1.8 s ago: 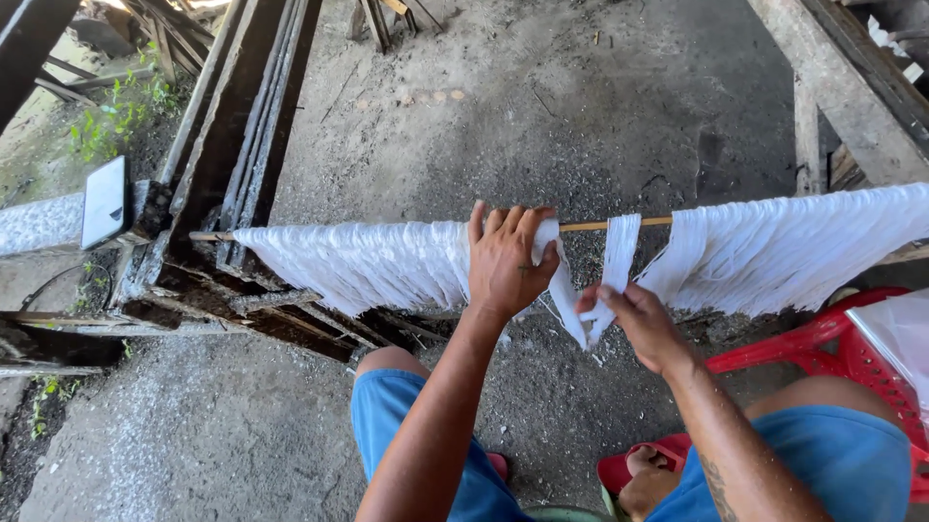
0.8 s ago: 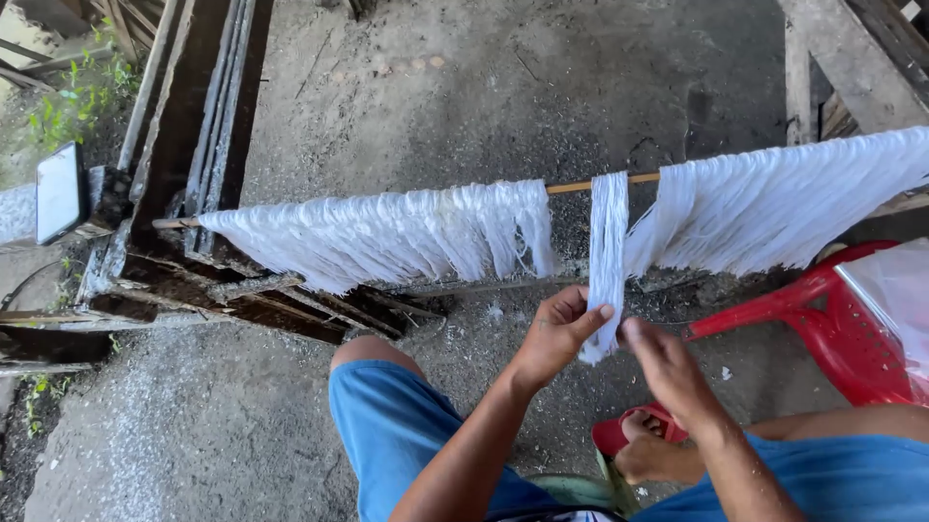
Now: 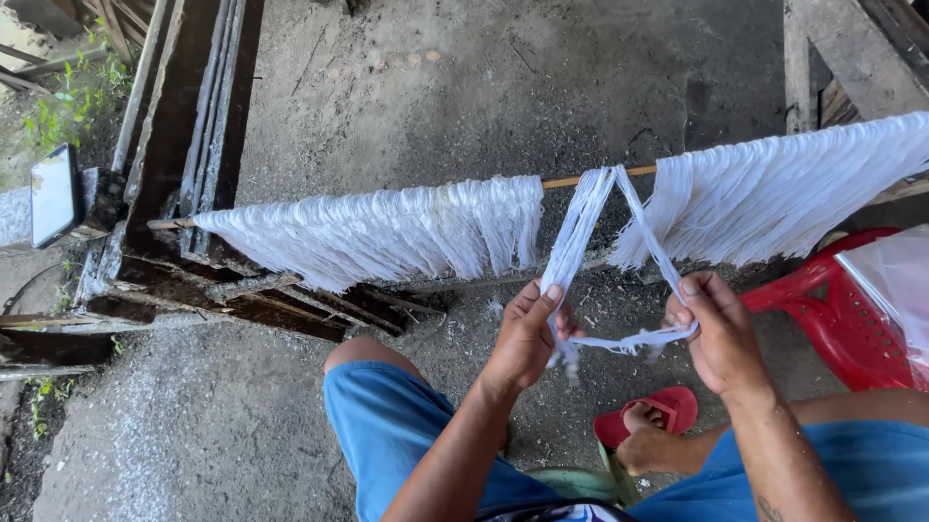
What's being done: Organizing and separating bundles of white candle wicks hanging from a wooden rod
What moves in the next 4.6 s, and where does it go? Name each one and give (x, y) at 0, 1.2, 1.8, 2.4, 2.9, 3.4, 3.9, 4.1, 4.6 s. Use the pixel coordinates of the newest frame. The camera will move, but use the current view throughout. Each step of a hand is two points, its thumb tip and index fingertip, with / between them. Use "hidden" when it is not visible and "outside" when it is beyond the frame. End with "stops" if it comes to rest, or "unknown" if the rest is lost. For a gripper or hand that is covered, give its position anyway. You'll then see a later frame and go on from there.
bundle of white candle wicks: (592, 239) (599, 263) (598, 263) (597, 259) (596, 256) (599, 255) (591, 257) stops
left hand: (559, 289)/(564, 292) (629, 327)/(611, 328) (617, 343)/(611, 341) (591, 329)/(588, 332) (610, 344)/(603, 347) (586, 328)/(574, 336) (564, 322)/(559, 325) (587, 335)/(576, 331) (589, 331)/(577, 332)
right hand: (688, 285)/(684, 290) (620, 312)/(617, 304) (604, 322)/(593, 320) (623, 315)/(617, 305) (617, 323)/(603, 316) (599, 313)/(604, 313) (603, 315)/(602, 309) (588, 319)/(586, 312) (612, 316)/(608, 310)

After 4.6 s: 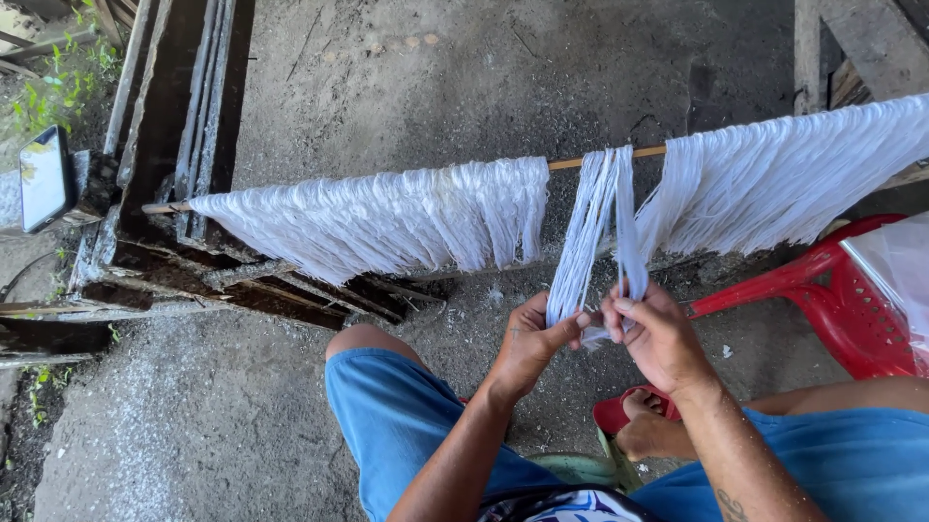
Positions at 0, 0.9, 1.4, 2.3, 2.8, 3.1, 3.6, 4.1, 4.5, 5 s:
left hand: (593, 317)/(580, 318) (586, 313)/(587, 319) (584, 319)/(578, 318) (572, 304)/(581, 310) (575, 311)/(574, 312) (563, 303)/(572, 313) (565, 317)/(568, 318) (557, 313)/(552, 317) stops
right hand: (617, 301)/(613, 296) (615, 286)/(599, 289) (584, 296)/(579, 299) (627, 273)/(609, 272) (596, 289)/(589, 289) (599, 297)/(593, 286) (617, 282)/(614, 283) (600, 297)/(595, 289) (589, 298)/(587, 290) (584, 302)/(584, 295)

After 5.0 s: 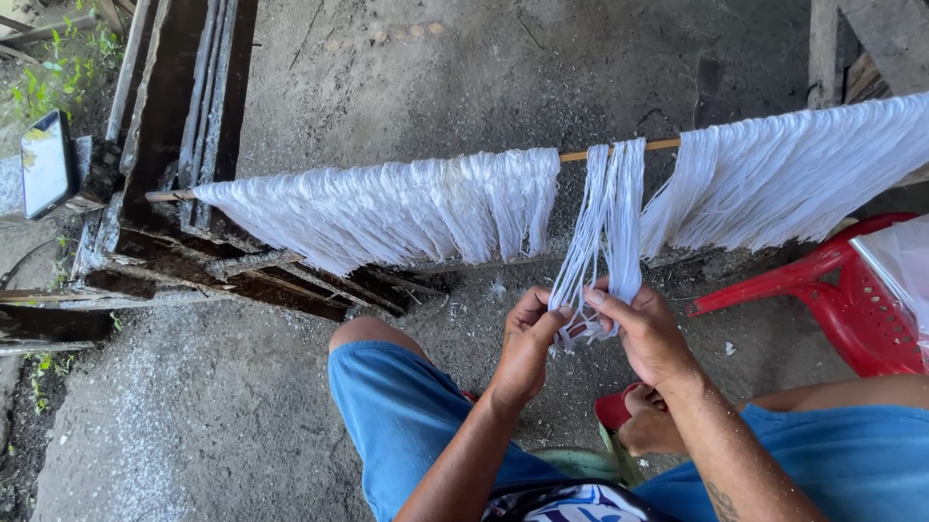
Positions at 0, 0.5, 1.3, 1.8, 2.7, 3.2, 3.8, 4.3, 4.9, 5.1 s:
bundle of white candle wicks: (611, 236) (618, 243) (614, 239) (617, 244) (619, 239) (615, 236) (632, 239) (657, 230) (682, 199) (682, 199)
left hand: (568, 310)/(562, 311) (565, 307)/(569, 306) (581, 314)/(578, 310) (549, 306)/(553, 311) (580, 296)/(579, 299) (582, 321)/(575, 328) (562, 322)/(573, 332) (586, 377)/(591, 377) (530, 274)/(535, 267) (504, 209)/(498, 195)
right hand: (592, 297)/(592, 290) (620, 286)/(606, 286) (582, 299)/(591, 308) (605, 300)/(607, 303) (605, 299)/(610, 308) (599, 298)/(596, 288) (626, 289)/(630, 294) (670, 276)/(665, 282) (705, 307)/(704, 307) (772, 265)/(775, 251)

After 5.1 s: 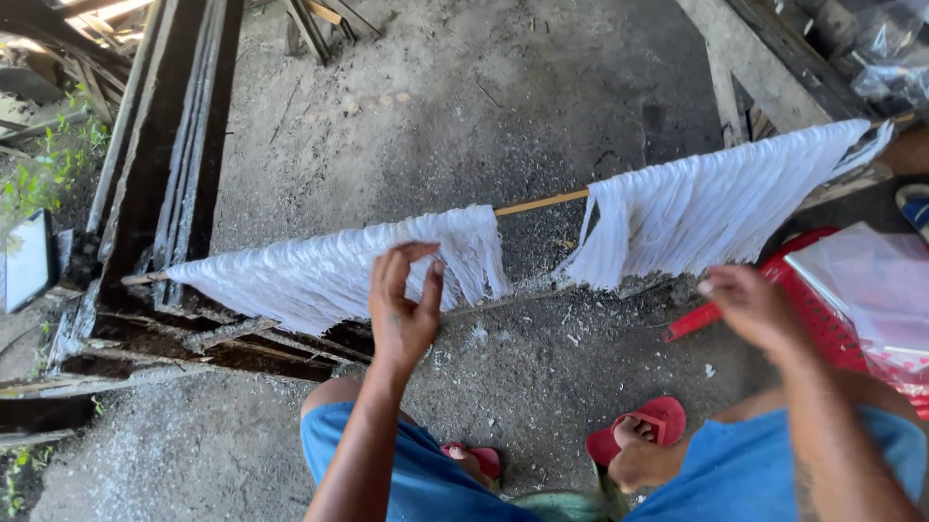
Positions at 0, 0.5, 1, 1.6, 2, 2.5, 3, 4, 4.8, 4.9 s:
bundle of white candle wicks: hidden hidden hidden (524, 236) (551, 228) (558, 229) (554, 247) (557, 286) (557, 254) (555, 254)
left hand: (439, 266)/(435, 254) (463, 222)/(465, 205) (482, 233)/(461, 202) (466, 234)/(467, 210) (475, 226)/(462, 215) (479, 234)/(463, 216) (471, 243)/(461, 217) (555, 304)/(559, 296) (514, 305)/(521, 300) (503, 305)/(510, 298)
right hand: (703, 286)/(707, 273) (797, 313)/(747, 301) (733, 264)/(702, 228) (544, 217)/(550, 214) (563, 207)/(567, 200) (560, 214)/(552, 210) (551, 259)/(535, 250) (558, 364)/(547, 376) (622, 303)/(617, 318) (622, 304)/(622, 313)

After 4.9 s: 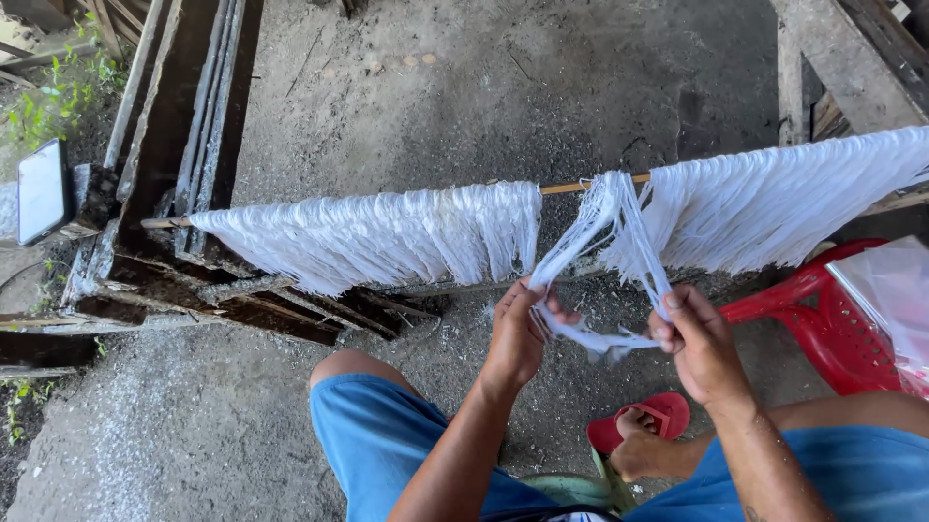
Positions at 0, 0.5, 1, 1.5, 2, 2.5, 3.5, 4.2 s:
bundle of white candle wicks: (607, 239) (593, 266) (613, 258) (597, 266) (599, 259) (598, 266) (616, 259) (601, 256)
left hand: (546, 287)/(554, 281) (579, 315)/(582, 328) (558, 310)/(556, 309) (558, 331)/(560, 330) (564, 331)/(550, 336) (572, 339)/(554, 345) (543, 346)/(544, 361) (627, 313)/(620, 308)
right hand: (669, 299)/(668, 308) (587, 311)/(580, 308) (653, 296)/(647, 291) (620, 314)/(615, 302) (609, 319)/(604, 307) (609, 325)/(605, 325) (642, 318)/(636, 335) (623, 397)/(605, 364)

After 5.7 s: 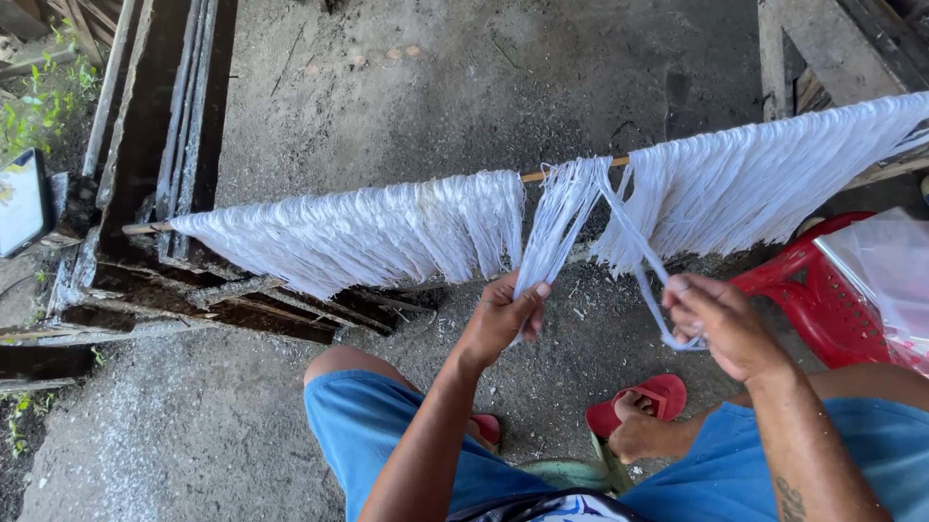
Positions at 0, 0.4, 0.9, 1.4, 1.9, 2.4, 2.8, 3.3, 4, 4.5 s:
bundle of white candle wicks: (557, 239) (581, 253) (575, 253) (572, 252) (560, 248) (575, 253) (569, 248) stops
left hand: (546, 290)/(544, 305) (604, 301)/(600, 298) (595, 309)/(585, 308) (593, 311)/(582, 304) (555, 304)/(567, 306) (596, 316)/(603, 314) (589, 311)/(583, 302) (571, 305)/(569, 303) (537, 297)/(536, 294) (577, 329)/(567, 322)
right hand: (679, 285)/(669, 311) (605, 378)/(597, 395) (619, 292)/(614, 288) (620, 292)/(619, 290) (690, 266)/(671, 275) (635, 324)/(619, 302) (594, 285)/(591, 286) (573, 290)/(572, 285) (612, 286)/(605, 283) (559, 300)/(555, 300)

